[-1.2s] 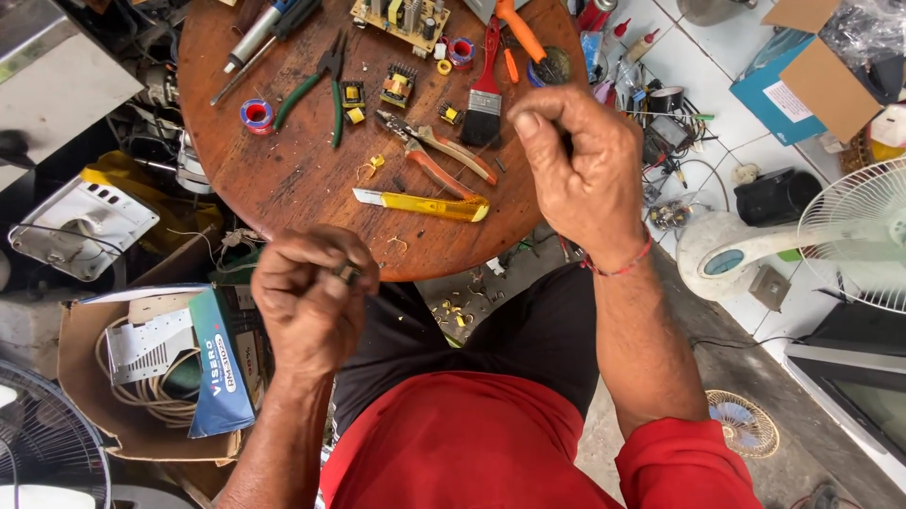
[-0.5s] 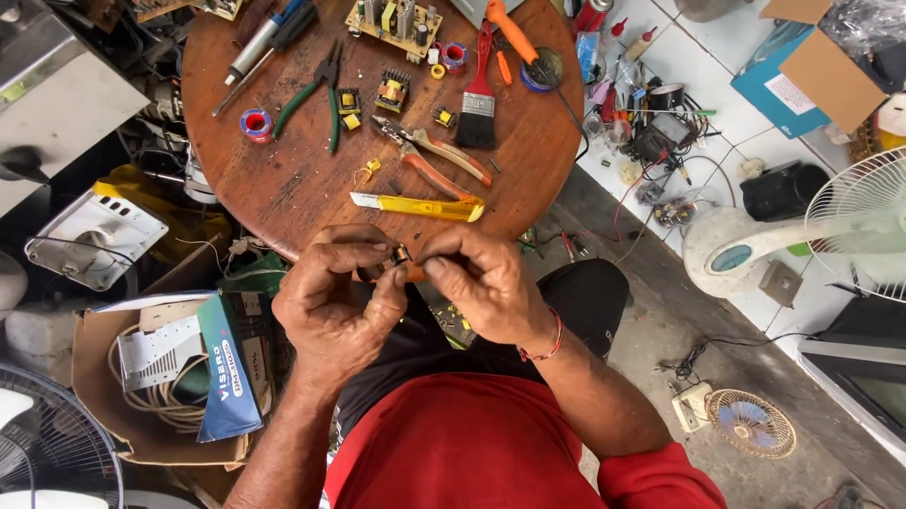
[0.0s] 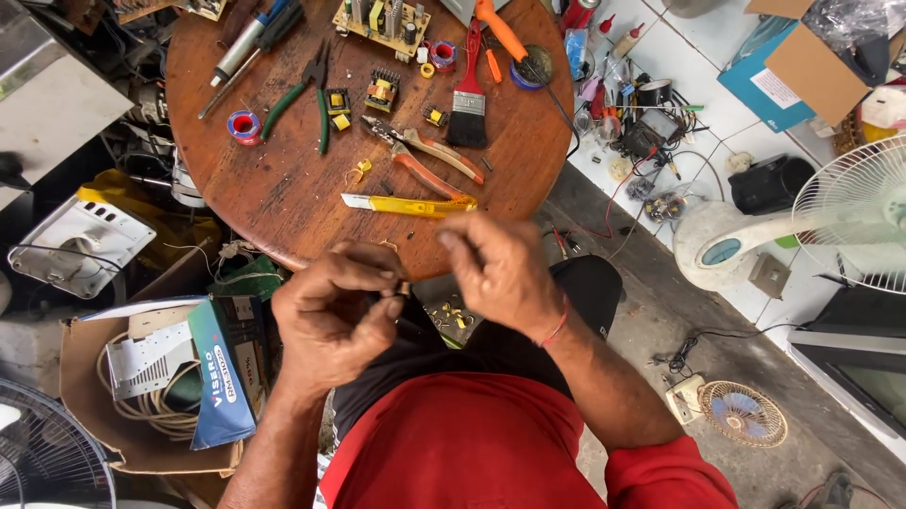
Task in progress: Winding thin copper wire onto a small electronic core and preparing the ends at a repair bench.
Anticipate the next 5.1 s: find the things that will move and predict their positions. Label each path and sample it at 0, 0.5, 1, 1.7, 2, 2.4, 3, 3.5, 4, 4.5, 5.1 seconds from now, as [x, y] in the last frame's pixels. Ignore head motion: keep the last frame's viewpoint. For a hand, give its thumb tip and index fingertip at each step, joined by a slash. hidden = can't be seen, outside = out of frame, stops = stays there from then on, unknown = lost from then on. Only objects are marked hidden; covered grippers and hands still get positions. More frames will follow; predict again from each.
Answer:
small black transformer core: [399, 288] [425, 319] [425, 355] [337, 253] [400, 373] [70, 350] [157, 304] [212, 275] [461, 296] [437, 277] [413, 313]
thin copper wire: [429, 270] [465, 279] [478, 299] [426, 313] [534, 307] [575, 245] hidden hidden [469, 297] [454, 291] [477, 272]
left hand: [406, 297]/[393, 286] [432, 327]/[425, 319] [430, 361]/[424, 349] [339, 262]/[307, 260] [415, 382]/[428, 379] [126, 349]/[90, 334] unknown
right hand: [450, 234]/[439, 238] [510, 231]/[491, 238] [526, 242]/[515, 245] [504, 350]/[514, 366] [630, 232]/[619, 230] [577, 236]/[569, 238] [646, 80]/[641, 86] [535, 77]/[526, 72] [456, 293]/[432, 237] [477, 297]/[458, 304] [517, 245]/[501, 247]

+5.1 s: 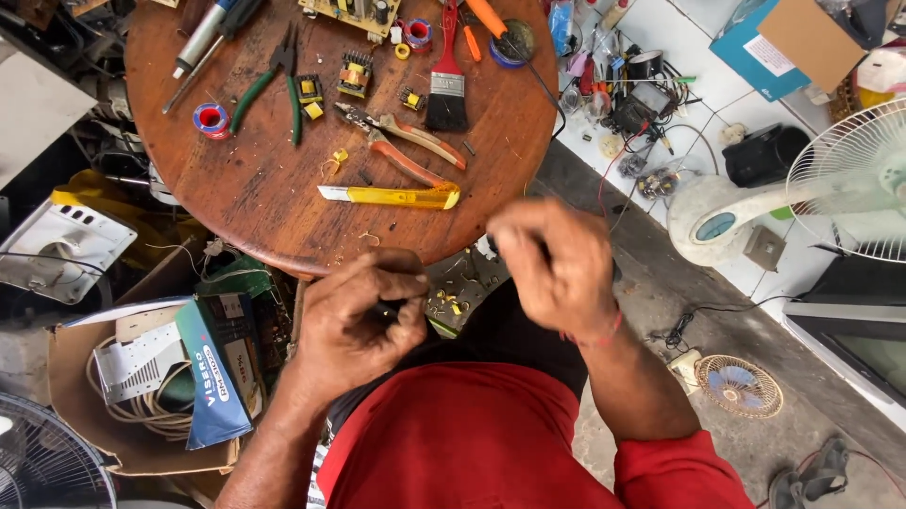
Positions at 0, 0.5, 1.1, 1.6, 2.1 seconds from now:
small black transformer core: [389, 308] [381, 308] [374, 299] [307, 347] [295, 345]
left hand: [426, 296]/[425, 295] [412, 287]/[417, 285] [404, 268]/[409, 262] [309, 346]/[310, 347] [301, 352]/[301, 338]
right hand: [496, 233]/[480, 235] [473, 215]/[459, 213] [489, 202]/[473, 206] [515, 85]/[508, 76] [457, 106]/[456, 107]

